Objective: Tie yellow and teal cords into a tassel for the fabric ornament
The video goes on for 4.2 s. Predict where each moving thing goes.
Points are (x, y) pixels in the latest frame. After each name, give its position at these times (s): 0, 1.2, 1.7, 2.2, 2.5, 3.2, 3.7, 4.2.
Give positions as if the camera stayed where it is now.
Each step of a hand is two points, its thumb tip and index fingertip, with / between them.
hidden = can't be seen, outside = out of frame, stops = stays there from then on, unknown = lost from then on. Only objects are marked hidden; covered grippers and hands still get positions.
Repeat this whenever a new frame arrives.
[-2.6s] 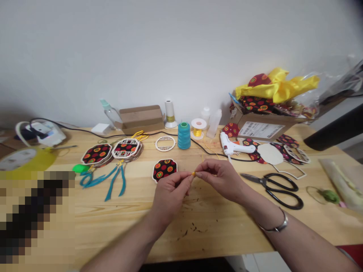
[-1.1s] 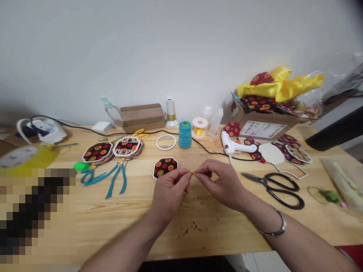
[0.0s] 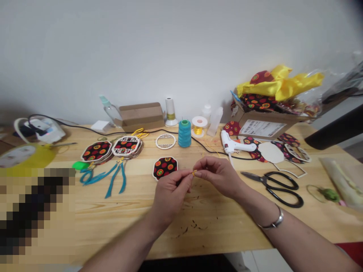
left hand: (193, 175)/(197, 174) (194, 174)/(197, 187) (193, 174)/(195, 184) (196, 177)/(200, 184) (195, 176)/(201, 182) (198, 178)/(199, 191) (196, 173)/(197, 184) (197, 176)/(201, 178)
right hand: (194, 173)/(195, 171) (199, 166)/(201, 171) (201, 157)/(200, 168) (192, 177)/(202, 181) (198, 171)/(202, 180) (199, 165)/(201, 174) stops

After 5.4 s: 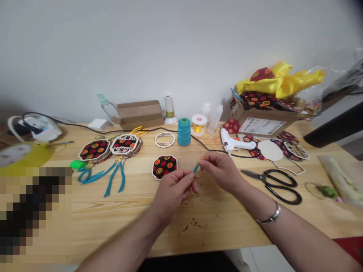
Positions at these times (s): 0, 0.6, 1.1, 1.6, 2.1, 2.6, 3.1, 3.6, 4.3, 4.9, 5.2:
teal tassel with yellow cord: (196, 169) (205, 158) (207, 154) (195, 174) (196, 174) (197, 173) (194, 175) (182, 179) (184, 171) (181, 176) (182, 176)
left hand: (195, 173)/(198, 179) (194, 172)/(197, 178) (182, 170)/(178, 154) (195, 173)/(198, 167) (197, 174)/(201, 175) (198, 175)/(201, 175) (196, 174)/(198, 183) (179, 161)/(181, 163) (170, 156)/(174, 158) (177, 160)/(178, 160) (181, 161)/(181, 160)
right hand: (198, 162)/(201, 170) (219, 141)/(219, 149) (217, 144)/(219, 151) (197, 168)/(197, 174) (198, 167)/(200, 173) (200, 166)/(202, 172) (198, 167)/(197, 172) (192, 194)/(179, 167) (200, 175)/(199, 179) (204, 180)/(203, 182) (206, 175)/(205, 177)

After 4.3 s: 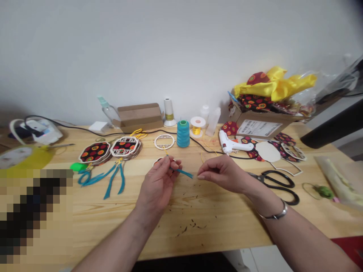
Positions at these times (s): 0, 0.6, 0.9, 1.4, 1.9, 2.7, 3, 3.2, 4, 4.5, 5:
teal tassel with yellow cord: (183, 172) (180, 177) (182, 177) (178, 180) (180, 180) (176, 172) (178, 177) (179, 174) (179, 178) (183, 170) (184, 183)
left hand: (170, 158)/(173, 160) (176, 162)/(177, 161) (180, 163)/(180, 162) (179, 164)/(180, 162) (179, 163)/(180, 162) (170, 158)/(173, 157) (173, 160)/(175, 159) (173, 159)/(176, 159) (177, 162)/(179, 162) (185, 166)/(187, 167) (188, 170)/(191, 169)
right hand: (198, 177)/(199, 180) (203, 181)/(202, 183) (204, 176)/(204, 178) (199, 168)/(202, 174) (202, 159)/(204, 166) (193, 189)/(195, 194) (197, 181)/(197, 185) (201, 170)/(201, 176) (214, 148)/(212, 152) (211, 150)/(206, 147) (191, 172)/(188, 169)

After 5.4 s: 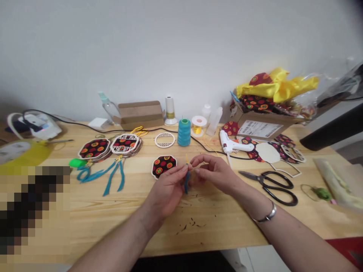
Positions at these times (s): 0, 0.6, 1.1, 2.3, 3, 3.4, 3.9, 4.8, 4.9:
teal tassel with yellow cord: (187, 178) (188, 171) (190, 173) (187, 180) (180, 181) (190, 166) (195, 170) stops
left hand: (189, 168)/(192, 167) (190, 168)/(193, 166) (187, 165)/(190, 162) (183, 164)/(185, 162) (185, 165)/(188, 166) (191, 170)/(193, 172) (195, 172)/(198, 177) (195, 171)/(195, 176) (195, 171)/(194, 176)
right hand: (193, 170)/(193, 167) (188, 184)/(186, 176) (194, 180)/(195, 184) (212, 223)/(194, 205) (236, 139)/(227, 150) (197, 167)/(192, 152) (193, 166)/(198, 172) stops

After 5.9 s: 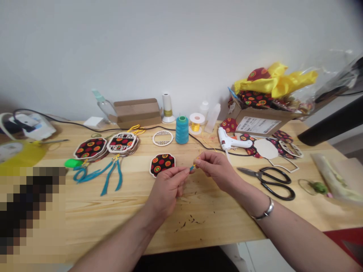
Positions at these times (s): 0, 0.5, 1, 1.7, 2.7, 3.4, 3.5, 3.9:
teal tassel with yellow cord: (192, 168) (192, 168) (190, 168) (203, 183) (191, 167) stops
left hand: (192, 169)/(194, 172) (192, 169)/(194, 172) (190, 169)/(192, 170) (202, 183)/(208, 186) (190, 169)/(192, 169) stops
right hand: (194, 160)/(199, 166) (194, 162)/(197, 167) (199, 176)/(196, 169) (205, 173)/(203, 177) (196, 170)/(195, 176) (196, 180)/(192, 184) stops

